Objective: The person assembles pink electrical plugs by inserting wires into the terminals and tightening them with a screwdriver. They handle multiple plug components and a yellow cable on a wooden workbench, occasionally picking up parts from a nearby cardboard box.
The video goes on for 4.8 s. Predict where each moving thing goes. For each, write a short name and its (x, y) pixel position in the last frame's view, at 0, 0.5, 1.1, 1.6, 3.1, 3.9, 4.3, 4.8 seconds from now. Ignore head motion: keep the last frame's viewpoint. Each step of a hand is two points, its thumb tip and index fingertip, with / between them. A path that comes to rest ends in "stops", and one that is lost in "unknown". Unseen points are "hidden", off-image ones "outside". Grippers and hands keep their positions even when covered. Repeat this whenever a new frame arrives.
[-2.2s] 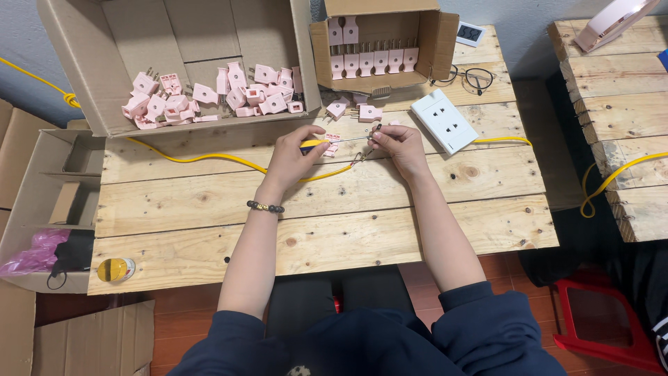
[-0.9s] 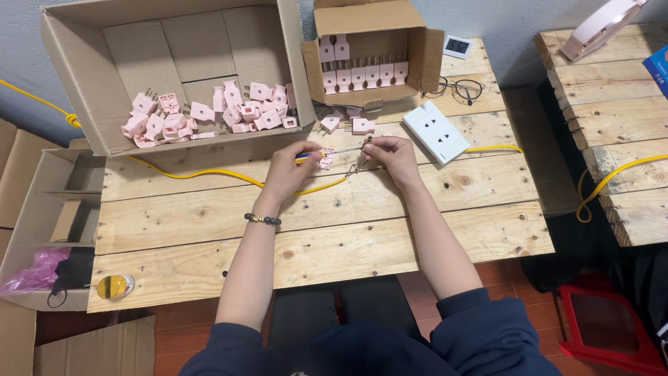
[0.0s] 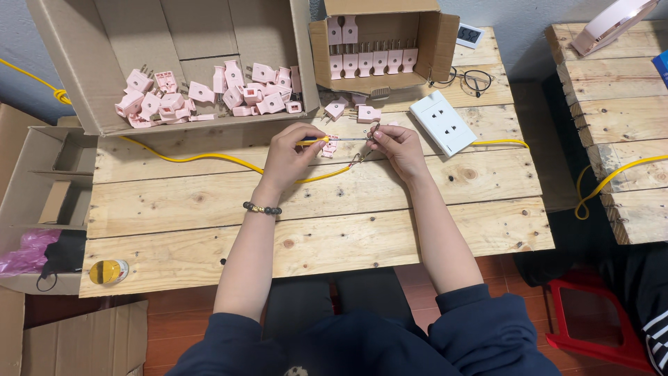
yellow and blue screwdriver: (328, 139) (329, 139) (328, 141) (306, 137) stops
small metal plug pin: (374, 129) (374, 131) (373, 131) (382, 125) (366, 143) (364, 139) (359, 144) (357, 145)
left hand: (322, 141)/(324, 135) (322, 143)/(326, 135) (323, 144)/(324, 134) (302, 143)/(300, 134) (352, 160)/(362, 156) (354, 159)/(357, 148) (352, 155)/(355, 150) (336, 148)/(336, 139)
right hand: (374, 132)/(373, 127) (374, 133)/(374, 128) (372, 133)/(373, 128) (380, 128)/(380, 124) (370, 141)/(370, 137) (363, 143)/(362, 139) (357, 150)/(357, 145) (357, 152)/(357, 145)

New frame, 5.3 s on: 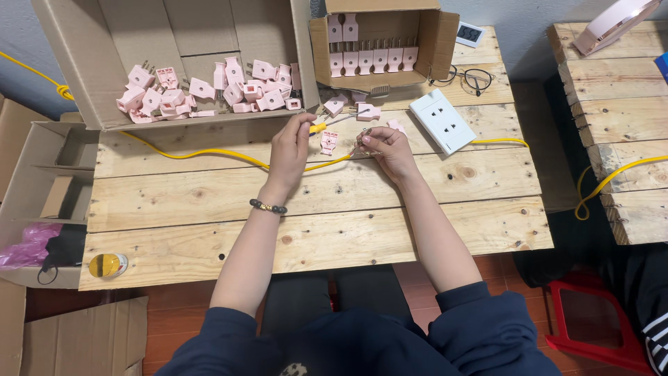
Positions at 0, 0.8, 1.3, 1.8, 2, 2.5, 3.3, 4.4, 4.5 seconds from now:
yellow and blue screwdriver: (325, 125) (308, 140) (312, 146) (311, 146) (311, 147) (312, 148) (310, 151) (292, 132) (289, 134)
yellow cable: (248, 159) (242, 156) (243, 158) (242, 158) (241, 159) (243, 161) (242, 161) (235, 156) (235, 156)
left hand: (307, 126)/(317, 118) (301, 141)/(301, 137) (305, 146)/(305, 142) (304, 146)/(304, 141) (302, 142)/(301, 136) (305, 152)/(309, 142) (303, 141)/(301, 131) (290, 139)/(289, 127) (286, 141)/(283, 130)

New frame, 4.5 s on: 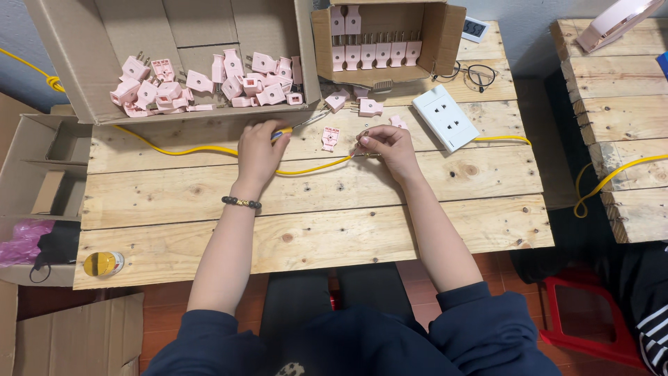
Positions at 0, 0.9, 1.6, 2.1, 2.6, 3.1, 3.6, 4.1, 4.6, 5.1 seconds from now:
yellow cable: (235, 153) (244, 152) (243, 158) (241, 160) (248, 160) (248, 162) (248, 162) (239, 171) (228, 179) (242, 173)
small metal plug pin: (361, 136) (359, 123) (329, 136) (334, 121) (347, 115) (352, 121) (351, 129) hidden hidden hidden
pink plug housing half: (399, 123) (398, 127) (367, 139) (343, 154) (358, 139) (353, 135) (355, 140) (346, 151) (335, 159) (344, 151)
left hand: (287, 136)/(284, 126) (331, 156)/(335, 148) (332, 153)/(334, 145) (335, 154)/(338, 160) (331, 157)/(341, 133) (334, 168)/(349, 148) (337, 172)/(354, 153) (336, 152)/(335, 137) (333, 149)/(336, 140) (341, 159)/(342, 141)
right hand: (358, 141)/(360, 135) (394, 133)/(399, 113) (354, 144)/(362, 128) (337, 156)/(343, 135) (358, 140)/(360, 132) (354, 140)/(350, 127) (353, 140)/(350, 134) (342, 152)/(338, 149) (333, 164)/(328, 161) (348, 147)/(340, 146)

